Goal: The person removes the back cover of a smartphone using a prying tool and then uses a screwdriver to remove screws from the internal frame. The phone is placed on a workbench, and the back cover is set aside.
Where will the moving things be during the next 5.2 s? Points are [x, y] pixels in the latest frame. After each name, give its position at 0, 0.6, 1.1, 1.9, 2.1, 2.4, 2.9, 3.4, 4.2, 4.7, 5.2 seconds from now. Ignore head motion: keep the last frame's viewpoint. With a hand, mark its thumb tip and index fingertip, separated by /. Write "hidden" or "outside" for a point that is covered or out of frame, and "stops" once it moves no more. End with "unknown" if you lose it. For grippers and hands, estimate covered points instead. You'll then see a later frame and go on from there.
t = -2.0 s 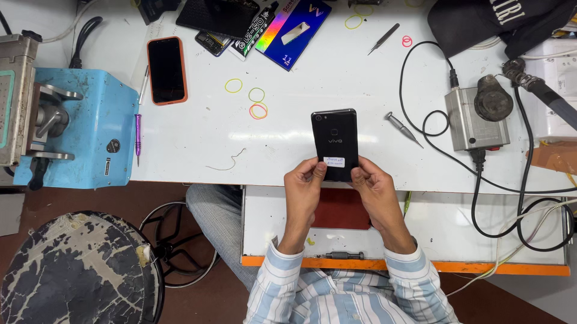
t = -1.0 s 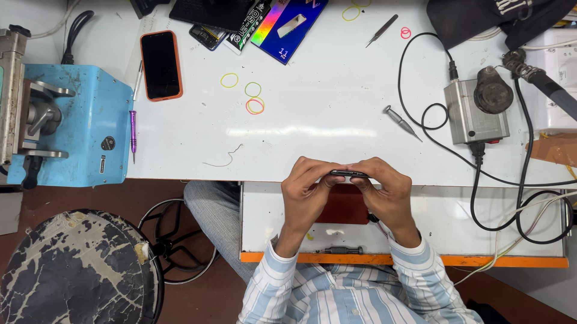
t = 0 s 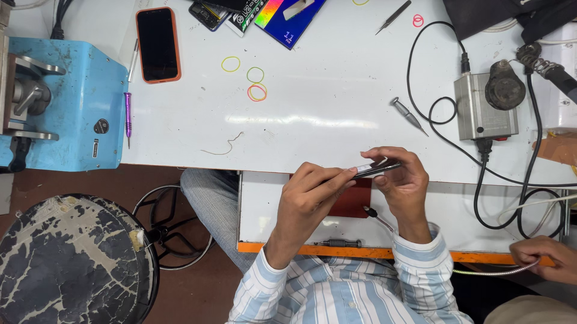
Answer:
black Vivo smartphone: [365, 172] [353, 181] [351, 189] [347, 205] [340, 198] [346, 199] [363, 200] [302, 189] [312, 188] [317, 194] [326, 204]
left hand: [349, 187]/[355, 171] [355, 213]/[365, 208] [360, 195]/[353, 178] [338, 150]/[335, 179] [334, 142]/[331, 171] [351, 151]/[340, 169] [339, 166]/[340, 166] [287, 162]/[299, 168] [305, 176]/[317, 164] [321, 192]/[319, 182] [347, 210]/[348, 193]
right hand: [375, 177]/[382, 154] [366, 218]/[375, 211] [359, 185]/[361, 178] [356, 160]/[350, 178] [351, 151]/[353, 172] [366, 148]/[363, 169] [341, 166]/[341, 180] [328, 172]/[317, 179] [339, 203]/[333, 189] [339, 201]/[339, 195] [343, 201]/[345, 192]

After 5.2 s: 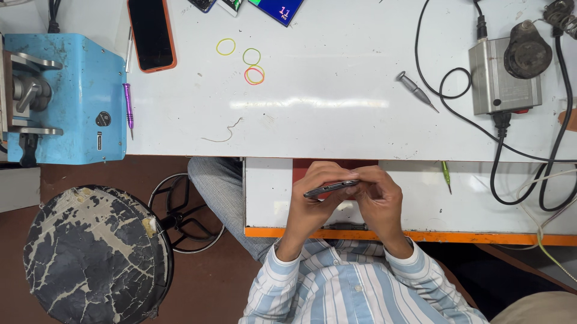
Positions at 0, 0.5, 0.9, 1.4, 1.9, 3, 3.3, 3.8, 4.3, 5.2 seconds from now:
black Vivo smartphone: [332, 188] [358, 190] [334, 175] [357, 181] [364, 179] [365, 158] [376, 148] [370, 165] [365, 166] [362, 139]
left hand: [353, 193]/[354, 176] [362, 197]/[370, 172] [335, 162]/[335, 154] [353, 173]/[347, 138] [354, 168]/[350, 137] [348, 172]/[343, 127] [355, 186]/[357, 148] [348, 157]/[349, 126] [342, 155]/[344, 132] [335, 116]/[343, 102]
right hand: [350, 184]/[352, 176] [368, 184]/[370, 180] [355, 196]/[358, 174] [367, 167]/[358, 159] [372, 163]/[360, 167] [377, 144]/[370, 141] [390, 136]/[381, 135] [380, 150]/[370, 148] [377, 155]/[368, 150] [372, 126]/[363, 124]

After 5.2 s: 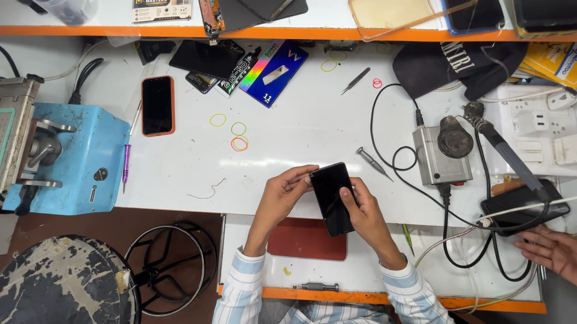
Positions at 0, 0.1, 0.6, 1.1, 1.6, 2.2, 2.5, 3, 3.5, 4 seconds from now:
black Vivo smartphone: [334, 199] [337, 198] [339, 194] [340, 195] [340, 187] [338, 187] [340, 190] [342, 193] [340, 198] [350, 204]
left hand: [309, 178]/[317, 166] [310, 177]/[321, 166] [315, 169]/[326, 157] [315, 172]/[326, 161] [312, 165]/[322, 155] [309, 165]/[318, 156] [313, 171]/[322, 160] [318, 173]/[327, 162] [315, 180]/[324, 169] [324, 191]/[331, 171]
right hand: [343, 188]/[336, 185] [345, 188]/[339, 186] [345, 189]/[339, 179] [348, 193]/[344, 178] [372, 194]/[358, 181] [373, 253]/[363, 270] [376, 277]/[366, 294] [373, 295]/[366, 312] [360, 189]/[364, 174] [358, 198]/[356, 186]

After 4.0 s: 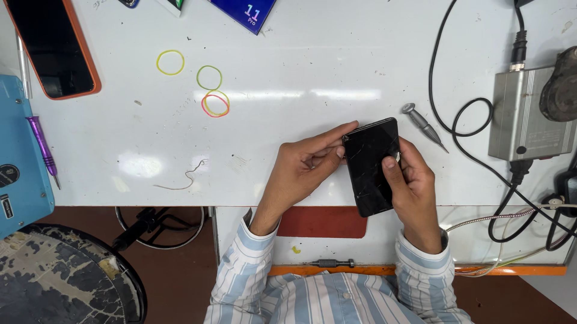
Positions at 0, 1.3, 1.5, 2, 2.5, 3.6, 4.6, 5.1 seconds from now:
black Vivo smartphone: [374, 167] [373, 178] [376, 171] [378, 161] [393, 149] [411, 142] [343, 169] [368, 146]
left hand: [343, 153]/[352, 125] [329, 162]/[340, 155] [338, 146]/[347, 136] [355, 155]/[357, 115] [364, 194]/[366, 144] [361, 173]/[354, 197] [308, 173]/[306, 163] [277, 159]/[281, 157]
right hand: [385, 157]/[382, 136] [381, 175]/[380, 145] [388, 163]/[385, 138] [391, 148]/[381, 129] [410, 137]/[402, 121] [433, 139]/[430, 123] [360, 197]/[367, 165] [391, 155]/[397, 145]

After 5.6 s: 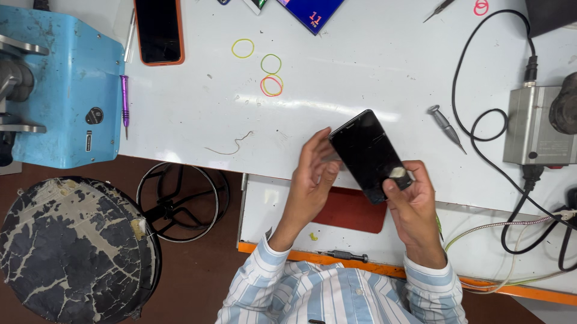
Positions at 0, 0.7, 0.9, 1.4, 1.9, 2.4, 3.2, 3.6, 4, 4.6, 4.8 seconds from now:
black Vivo smartphone: [371, 157] [382, 187] [382, 187] [385, 184] [409, 167] [402, 170] [392, 183] [377, 183] [375, 160] [378, 188] [380, 185]
left hand: [334, 165]/[326, 134] [370, 178]/[369, 144] [362, 170]/[365, 147] [364, 166]/[366, 149] [376, 203]/[373, 177] [373, 188]/[377, 164] [370, 162]/[377, 143] [364, 146]/[378, 122] [358, 185]/[329, 151] [373, 196]/[379, 174] [369, 177]/[369, 160]
right hand: [386, 181]/[395, 166] [389, 177]/[380, 177] [392, 181]/[384, 178] [397, 180]/[388, 175] [421, 167]/[415, 162] [415, 164]/[404, 159] [405, 181]/[393, 165] [411, 176]/[372, 163] [417, 186]/[411, 153] [378, 194]/[378, 178] [392, 196]/[400, 175]

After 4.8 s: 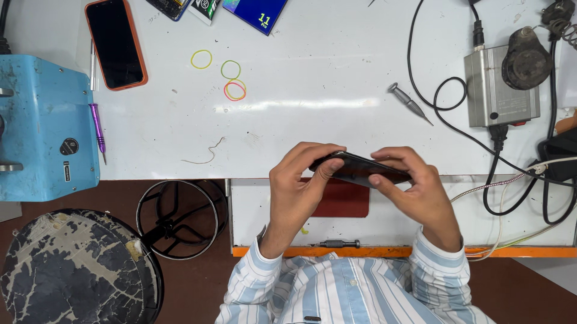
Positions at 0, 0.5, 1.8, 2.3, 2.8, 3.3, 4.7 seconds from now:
black Vivo smartphone: [359, 169] [370, 158] [390, 180] [388, 190] [390, 169] [412, 163] [353, 218]
left hand: [343, 162]/[341, 146] [343, 169]/[344, 140] [337, 192]/[339, 188] [340, 194]/[349, 169] [341, 176]/[344, 155] [357, 185]/[359, 170] [325, 156]/[383, 158]
right hand: [375, 178]/[380, 157] [387, 160]/[381, 150] [397, 180]/[403, 165] [393, 189]/[397, 172] [412, 167]/[423, 138] [442, 159]/[435, 146] [360, 243]/[352, 246]

